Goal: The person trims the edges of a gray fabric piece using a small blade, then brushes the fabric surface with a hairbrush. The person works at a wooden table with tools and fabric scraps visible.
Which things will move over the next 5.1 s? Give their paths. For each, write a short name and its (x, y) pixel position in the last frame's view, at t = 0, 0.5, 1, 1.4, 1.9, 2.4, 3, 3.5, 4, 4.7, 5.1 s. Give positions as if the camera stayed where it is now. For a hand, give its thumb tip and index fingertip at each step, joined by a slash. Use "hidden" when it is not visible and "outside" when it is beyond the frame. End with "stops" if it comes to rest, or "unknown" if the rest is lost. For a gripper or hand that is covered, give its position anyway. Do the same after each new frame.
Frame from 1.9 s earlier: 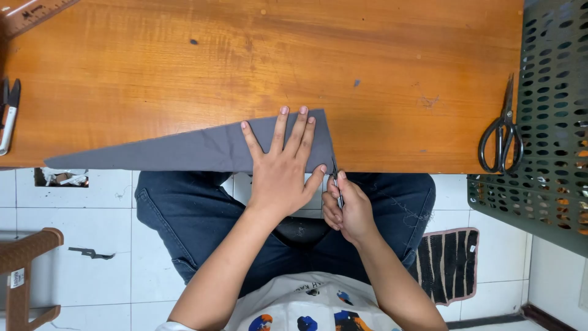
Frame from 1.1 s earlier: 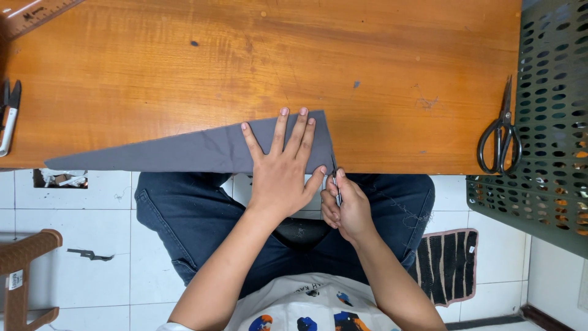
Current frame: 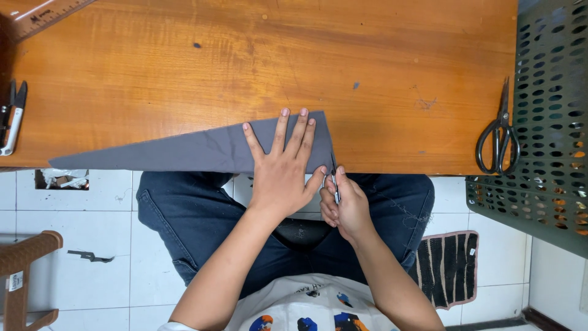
gray fabric piece: (227, 150) (227, 150) (230, 154) (235, 157) (231, 157) (238, 145) (230, 166) (216, 181) stops
small thread snips with silver handle: (335, 185) (333, 183) (335, 190) (337, 196) (381, 208) (349, 212) (343, 216) (363, 224) (342, 185) (349, 188) (353, 194)
left hand: (323, 167)/(312, 121) (322, 167)/(313, 120) (323, 171)/(314, 125) (319, 172)/(320, 134) (317, 161)/(316, 123) (311, 111)/(297, 68) (299, 148)/(292, 107) (297, 184)/(298, 139) (301, 200)/(300, 142) (305, 198)/(298, 141) (305, 198)/(298, 140)
right hand: (344, 165)/(333, 193) (343, 164)/(332, 191) (345, 171)/(334, 199) (347, 179)/(335, 207) (405, 200)/(374, 211) (351, 208)/(343, 225) (348, 220)/(336, 231) (365, 228)/(351, 232) (308, 180)/(329, 192) (312, 186)/(334, 195) (318, 188)/(337, 200)

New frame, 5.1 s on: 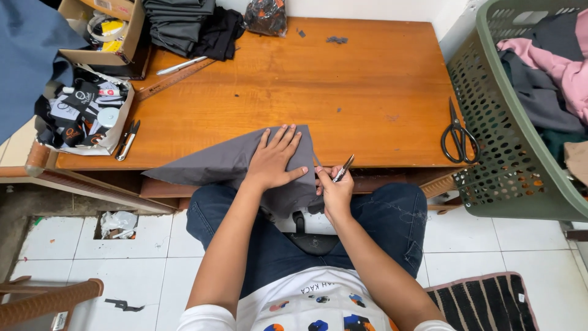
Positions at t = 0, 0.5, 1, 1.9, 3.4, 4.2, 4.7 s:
gray fabric piece: (248, 165) (247, 166) (246, 167) (248, 153) (255, 139) (259, 150) (261, 153)
small thread snips with silver handle: (343, 169) (340, 167) (341, 169) (376, 133) (331, 162) (334, 191) (325, 182)
left hand: (308, 170)/(300, 134) (307, 172)/(300, 135) (307, 172)/(299, 135) (300, 150)/(298, 126) (307, 144)/(294, 112) (303, 135)/(298, 119) (302, 142)/(300, 125)
right hand: (317, 168)/(332, 175) (316, 167)/(331, 173) (317, 168)/(331, 174) (362, 122)/(369, 133) (318, 158)/(336, 154) (336, 184)/(324, 192) (326, 173)/(317, 190)

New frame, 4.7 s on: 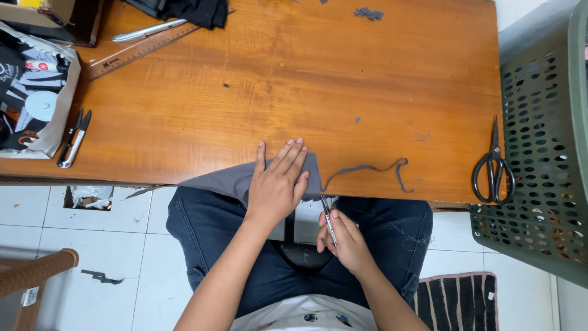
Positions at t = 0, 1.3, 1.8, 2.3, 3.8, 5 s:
gray fabric piece: (253, 181) (244, 182) (243, 181) (243, 181) (241, 181) (312, 149)
small thread snips with silver handle: (329, 221) (325, 207) (325, 207) (324, 206) (323, 202) (362, 64)
left hand: (307, 172)/(307, 148) (297, 161)/(295, 146) (296, 161)/(293, 146) (295, 161)/(292, 146) (295, 158)/(291, 145) (321, 40)/(322, 35)
right hand: (333, 211)/(318, 228) (330, 197)/(319, 214) (330, 196)/(318, 213) (329, 196)/(318, 212) (331, 197)/(318, 214) (337, 69)/(352, 72)

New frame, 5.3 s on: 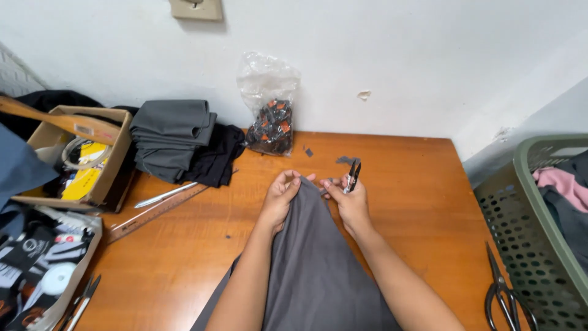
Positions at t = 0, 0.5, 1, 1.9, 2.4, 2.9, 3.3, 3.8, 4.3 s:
gray fabric piece: (308, 271) (307, 255) (304, 257) (300, 260) (293, 246) (295, 248) (295, 259) (292, 254) (294, 254)
small thread snips with silver handle: (353, 177) (364, 177) (362, 176) (344, 183) (319, 206) (311, 203) (307, 201) (312, 206) (316, 209)
left hand: (300, 179)/(300, 176) (311, 200)/(314, 191) (301, 181)/(307, 180) (296, 179)/(299, 180) (284, 163)/(285, 171) (285, 167)/(287, 173) (282, 175)/(289, 177) (299, 197)/(291, 184) (299, 195)/(289, 179)
right hand: (326, 183)/(342, 187) (338, 182)/(354, 187) (337, 181)/(354, 185) (355, 170)/(337, 185) (320, 194)/(319, 215) (319, 198)/(308, 214) (313, 194)/(306, 217) (316, 195)/(300, 208) (326, 202)/(311, 215)

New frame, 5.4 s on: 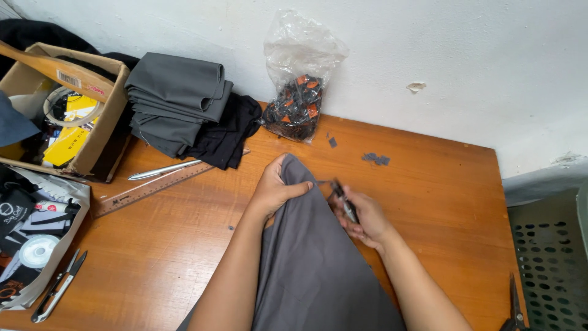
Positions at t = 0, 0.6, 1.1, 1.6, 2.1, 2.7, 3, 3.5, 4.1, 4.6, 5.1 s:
small thread snips with silver handle: (345, 201) (371, 211) (387, 178) (430, 181) (455, 185) (406, 201) (518, 215) (327, 199) (319, 201) (320, 198) (322, 196)
left hand: (311, 186)/(302, 170) (308, 180)/(301, 170) (307, 179)/(302, 169) (308, 177)/(303, 167) (291, 166)/(280, 160) (267, 159)/(256, 156) (268, 159)/(262, 153) (292, 165)/(287, 161) (310, 174)/(303, 168) (320, 183)/(310, 171) (320, 183)/(309, 170)
right hand: (349, 184)/(343, 203) (373, 190)/(370, 213) (395, 167)/(386, 179) (447, 177)/(426, 178) (464, 188)/(447, 186) (412, 183)/(394, 201) (528, 206)/(499, 210) (333, 180)/(316, 194) (325, 183)/(309, 197) (329, 182)/(313, 195) (332, 181)/(315, 194)

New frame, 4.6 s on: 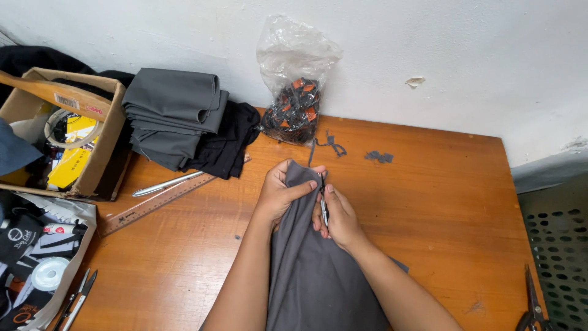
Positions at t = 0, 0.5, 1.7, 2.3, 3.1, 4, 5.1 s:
small thread snips with silver handle: (323, 201) (325, 199) (328, 199) (328, 202) (327, 201) (353, 184) (341, 184)
left hand: (321, 187)/(311, 176) (321, 187)/(309, 175) (319, 185)/(308, 173) (316, 182)/(305, 172) (317, 181)/(304, 172) (321, 187)/(311, 174) (300, 167)/(302, 172)
right hand: (331, 184)/(315, 199) (334, 183)/(318, 198) (333, 183)/(321, 198) (332, 184)/(320, 199) (330, 184)/(320, 199) (361, 170)/(345, 180) (353, 175)/(326, 180)

